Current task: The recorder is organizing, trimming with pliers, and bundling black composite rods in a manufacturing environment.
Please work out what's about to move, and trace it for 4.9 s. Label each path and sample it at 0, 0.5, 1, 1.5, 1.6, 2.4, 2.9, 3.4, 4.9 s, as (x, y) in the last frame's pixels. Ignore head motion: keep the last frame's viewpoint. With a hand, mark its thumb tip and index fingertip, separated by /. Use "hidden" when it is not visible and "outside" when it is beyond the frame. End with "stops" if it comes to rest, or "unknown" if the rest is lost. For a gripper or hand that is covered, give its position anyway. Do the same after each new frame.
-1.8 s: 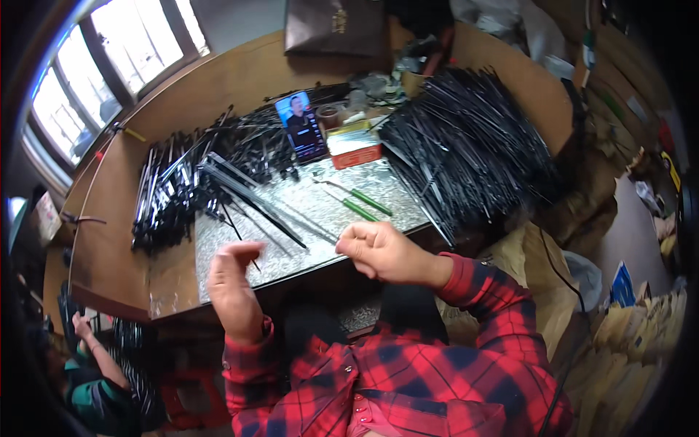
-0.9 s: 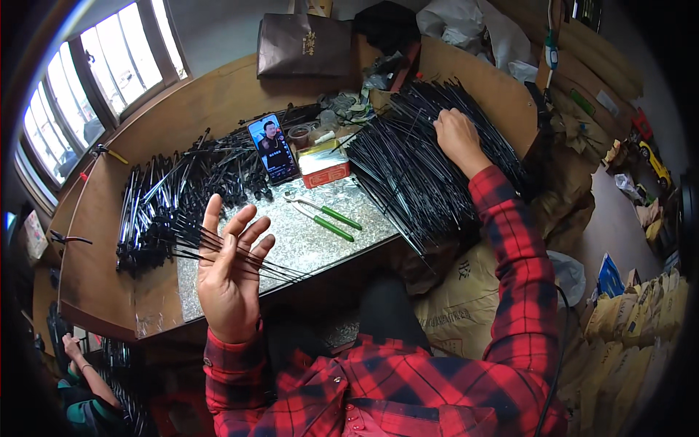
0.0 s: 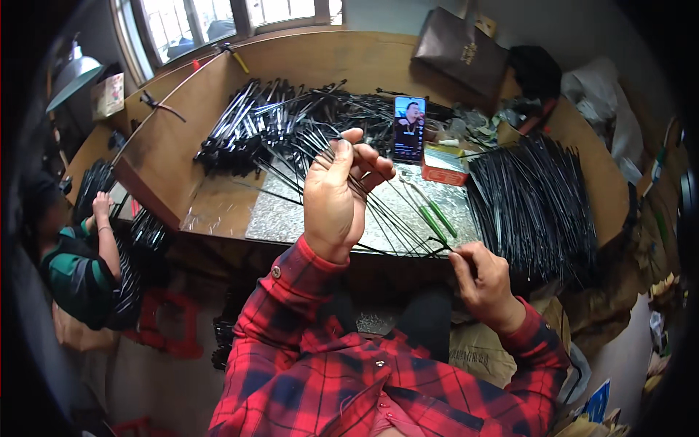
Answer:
bundle of black rods: (358, 194) (341, 196) (332, 194) (339, 198) (330, 195) (356, 201) (351, 185) (367, 180) (380, 223)
single black hinged rod: (441, 250) (448, 237) (427, 248) (411, 252) (414, 252) hidden hidden hidden hidden
left hand: (341, 143)/(362, 134) (340, 158)/(367, 148) (317, 153)/(343, 143) (317, 160)/(348, 151) (301, 149)/(329, 139) (371, 193)/(399, 193) (371, 175)/(377, 149) (302, 186)/(295, 167) (378, 214)/(378, 209)
right hand: (455, 255)/(457, 254) (466, 234)/(466, 235) (440, 262)/(444, 260) (427, 268)/(432, 262) (431, 269)/(436, 264) (402, 191)/(406, 183) (392, 255)/(390, 237) (408, 236)/(397, 244) (384, 205)/(383, 200)

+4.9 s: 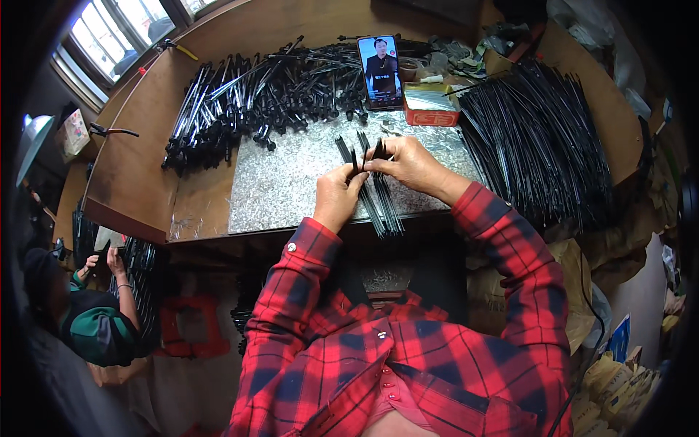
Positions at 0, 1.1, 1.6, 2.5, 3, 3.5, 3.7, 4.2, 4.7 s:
bundle of black rods: (369, 186) (365, 183) (363, 184) (364, 186) (343, 188) (367, 181) stops
left hand: (365, 175)/(364, 170) (363, 171)/(361, 165) (361, 171)/(360, 166) (366, 185)/(361, 180) (346, 186)/(343, 178) (366, 178)/(362, 173) (364, 174)/(356, 172) (369, 176)/(366, 168) (367, 175)/(368, 169)
right hand: (369, 165)/(367, 159) (362, 158)/(360, 157) (358, 160)/(365, 156) (366, 197)/(376, 212) (389, 189)/(398, 201) (384, 171)/(394, 171) (375, 169)/(374, 154) (367, 160)/(364, 157) (365, 167)/(360, 160)

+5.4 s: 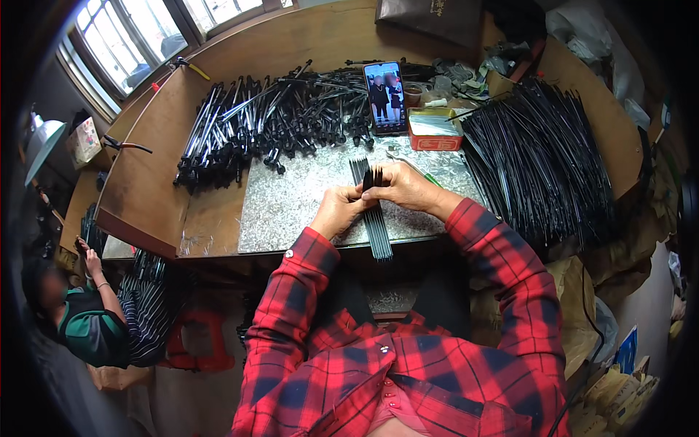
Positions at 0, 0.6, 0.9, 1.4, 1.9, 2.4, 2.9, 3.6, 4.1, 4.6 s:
thin silver wire: hidden hidden hidden hidden hidden hidden hidden hidden (429, 125) (383, 182)
left hand: (373, 202)/(373, 198) (371, 179)/(376, 168) (363, 181)/(373, 176) (372, 197)/(379, 192) (378, 201)/(384, 194) (374, 203)/(380, 193) (364, 187)/(371, 180) (378, 198)/(383, 190) (371, 184)/(376, 179) (372, 182)/(378, 176)
right hand: (367, 194)/(365, 190) (364, 205)/(369, 198) (391, 178)/(380, 173) (457, 125)/(461, 125) (460, 120)/(461, 123) (440, 126)/(443, 121) (442, 122)/(443, 119) (442, 127)/(445, 124) (434, 126)/(438, 125) (402, 191)/(390, 179)

